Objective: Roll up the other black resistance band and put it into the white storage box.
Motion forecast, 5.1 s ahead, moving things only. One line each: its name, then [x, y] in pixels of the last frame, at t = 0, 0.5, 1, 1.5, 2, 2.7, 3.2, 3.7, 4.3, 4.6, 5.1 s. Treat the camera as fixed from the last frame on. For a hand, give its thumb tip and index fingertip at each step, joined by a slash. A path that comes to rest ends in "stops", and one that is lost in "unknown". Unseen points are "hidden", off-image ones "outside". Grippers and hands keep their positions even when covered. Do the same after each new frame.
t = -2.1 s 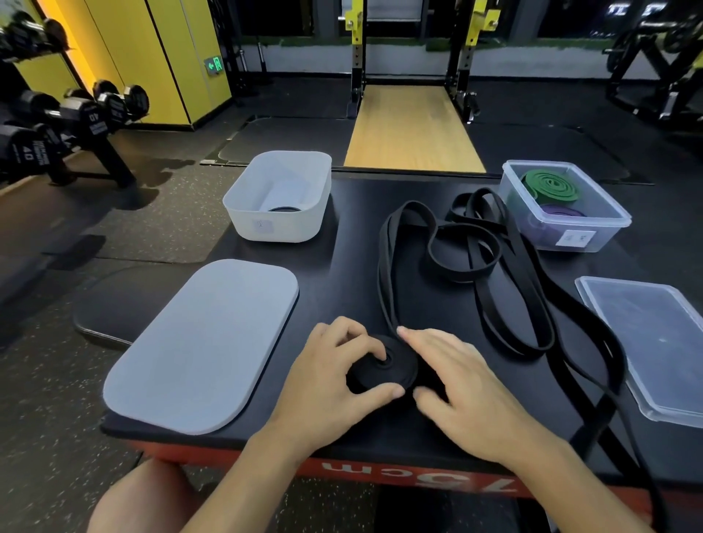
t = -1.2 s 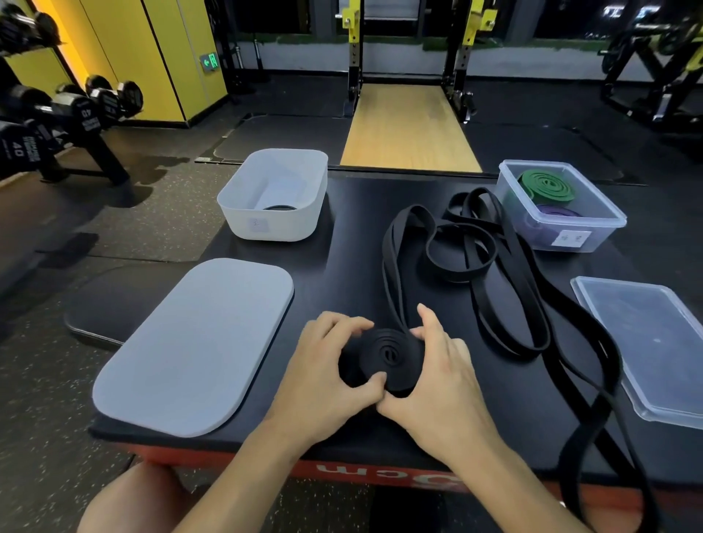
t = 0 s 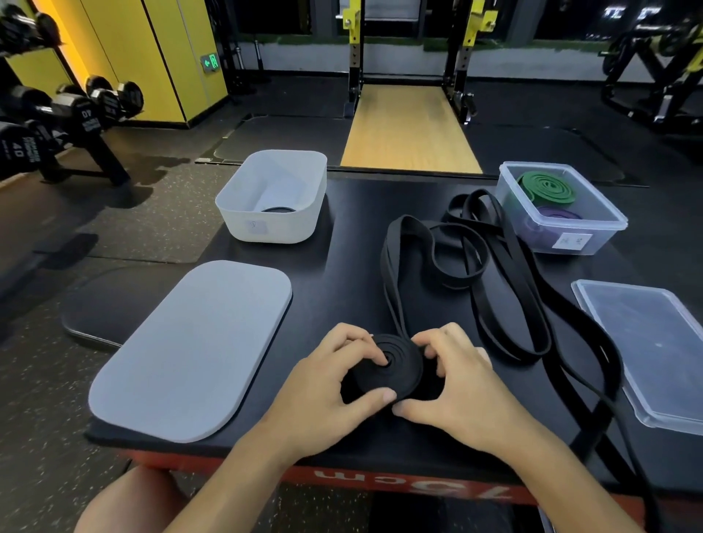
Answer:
left hand: [389, 386]/[388, 365] [398, 388]/[391, 370] [395, 400]/[398, 373] [377, 376]/[396, 371] [388, 383]/[393, 371] [388, 382]/[395, 371] [387, 385]/[395, 374] [387, 383]/[397, 373] [388, 385]/[387, 348] [391, 385]/[372, 334] [392, 385]/[393, 363]
right hand: [389, 412]/[405, 343] [397, 418]/[410, 351] [389, 412]/[410, 316] [363, 380]/[418, 326] [404, 327]/[405, 341] [371, 319]/[408, 331] [389, 320]/[403, 332] [400, 376]/[410, 300] [370, 397]/[405, 316] [368, 393]/[430, 320] [361, 409]/[427, 382]

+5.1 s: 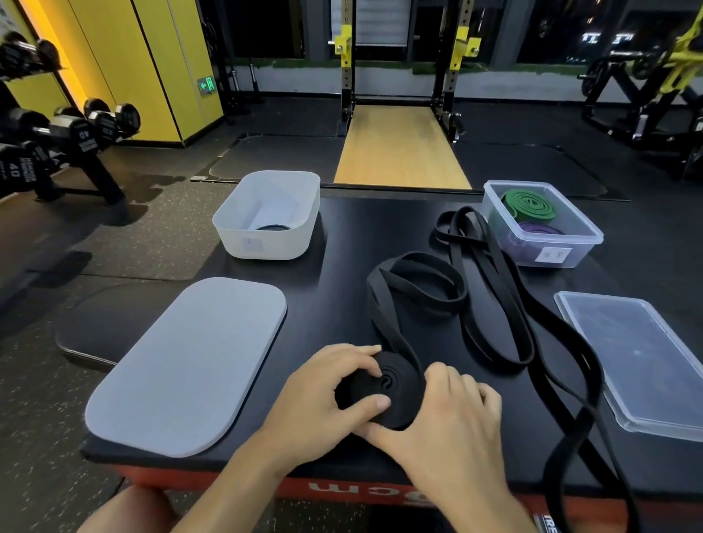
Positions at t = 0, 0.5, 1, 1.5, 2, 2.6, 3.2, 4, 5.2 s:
left hand: [383, 397]/[384, 375] [398, 417]/[382, 376] [398, 415]/[383, 378] [398, 415]/[382, 375] [397, 414]/[381, 374] [396, 413]/[382, 374] [397, 413]/[382, 375] [391, 406]/[383, 376] [387, 405]/[383, 376]
right hand: [354, 421]/[417, 393] [401, 338]/[423, 366] [370, 324]/[386, 320] [436, 280]/[407, 278] [372, 261]/[359, 264] [415, 282]/[428, 278] [428, 334]/[419, 313] [408, 346]/[416, 334] [408, 370]/[399, 346]

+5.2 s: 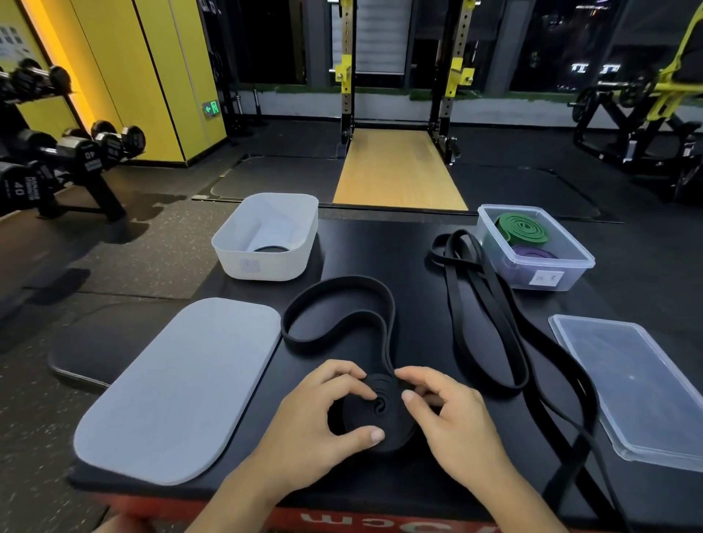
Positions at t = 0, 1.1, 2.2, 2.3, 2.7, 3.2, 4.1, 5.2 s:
left hand: [382, 431]/[378, 401] [365, 405]/[367, 388] [373, 407]/[382, 370] [377, 409]/[377, 360] [372, 412]/[366, 374] [378, 418]/[369, 388] [377, 411]/[370, 373] [389, 403]/[381, 365]
right hand: [404, 395]/[394, 370] [356, 443]/[386, 344] [377, 450]/[375, 365] [373, 450]/[382, 367] [360, 454]/[399, 379] [397, 458]/[383, 359] [353, 445]/[412, 382] [368, 460]/[394, 376]

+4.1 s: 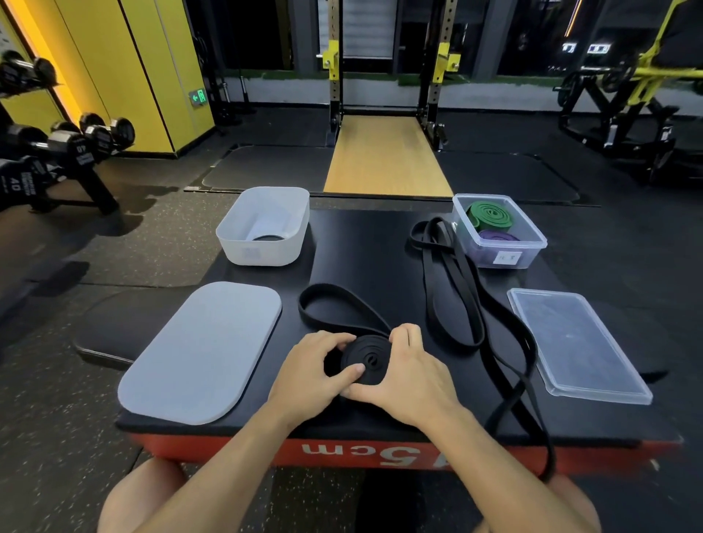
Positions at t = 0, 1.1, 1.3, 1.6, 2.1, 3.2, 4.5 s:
left hand: [360, 365]/[355, 337] [370, 359]/[364, 331] [371, 356]/[367, 337] [371, 355]/[368, 336] [349, 329]/[374, 315] [332, 346]/[339, 331] [334, 343]/[339, 338]
right hand: [342, 389]/[389, 343] [353, 398]/[374, 339] [344, 380]/[386, 325] [373, 404]/[380, 320] [373, 400]/[385, 312] [358, 390]/[379, 327] [348, 380]/[368, 315]

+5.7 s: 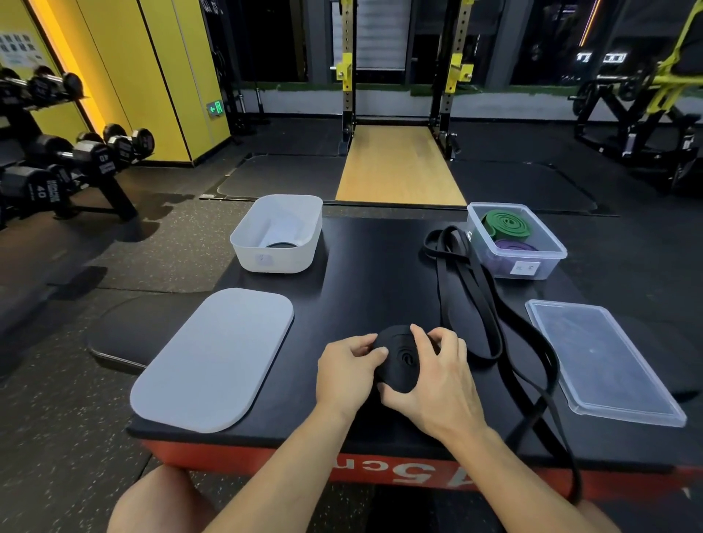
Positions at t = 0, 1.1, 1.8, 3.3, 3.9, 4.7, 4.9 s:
black resistance band (rolled into a coil): [400, 357] [337, 286] [284, 215] [299, 227] [292, 226] stops
black resistance band (loose, uncoiled): [494, 315] [494, 315] [494, 315] [494, 315] [494, 315] [470, 305] [468, 306]
left hand: [382, 348]/[379, 332] [312, 277]/[309, 264] [267, 211]/[261, 201] [300, 224]/[281, 228] [320, 216]/[333, 210] [428, 327]/[432, 319] [433, 336]/[434, 322]
right hand: [377, 384]/[416, 323] [336, 319]/[348, 269] [296, 249]/[293, 246] [296, 249]/[292, 252] [334, 263]/[331, 246] [452, 332]/[492, 311] [450, 336]/[477, 319]

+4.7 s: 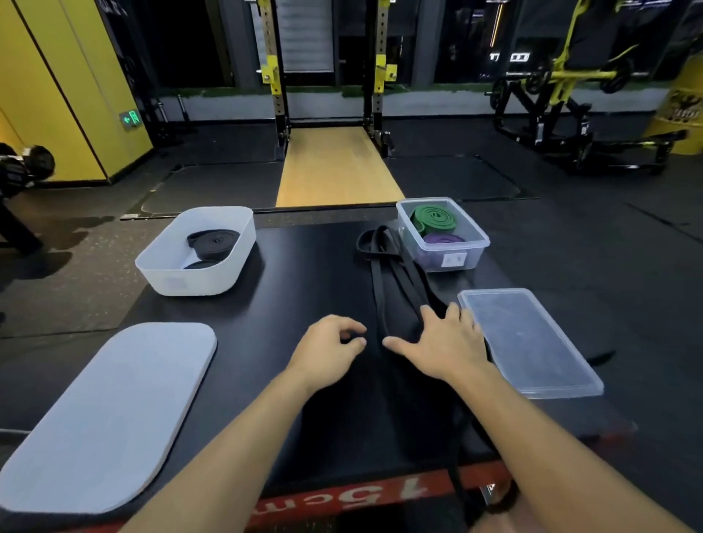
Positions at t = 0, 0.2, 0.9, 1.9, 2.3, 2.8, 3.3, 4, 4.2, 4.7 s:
black resistance band (loose, uncoiled): [415, 299] [414, 300] [365, 295] [344, 314] [388, 263] [357, 273] [348, 250] [322, 329] [338, 308] [333, 314]
left hand: [361, 337]/[366, 326] [367, 345]/[369, 329] [336, 310]/[346, 309] [310, 290]/[322, 310] [254, 271]/[262, 286] [282, 282]/[293, 299] [321, 215]/[314, 222] [335, 244]/[334, 261] [325, 297]/[324, 292] [282, 297]/[278, 308]
right hand: [386, 337]/[425, 308] [386, 342]/[412, 319] [343, 309]/[326, 298] [321, 341]/[319, 300] [391, 269]/[393, 266] [353, 233]/[351, 216] [356, 233]/[355, 218] [322, 323]/[303, 308] [327, 280]/[320, 311] [346, 263]/[328, 273]

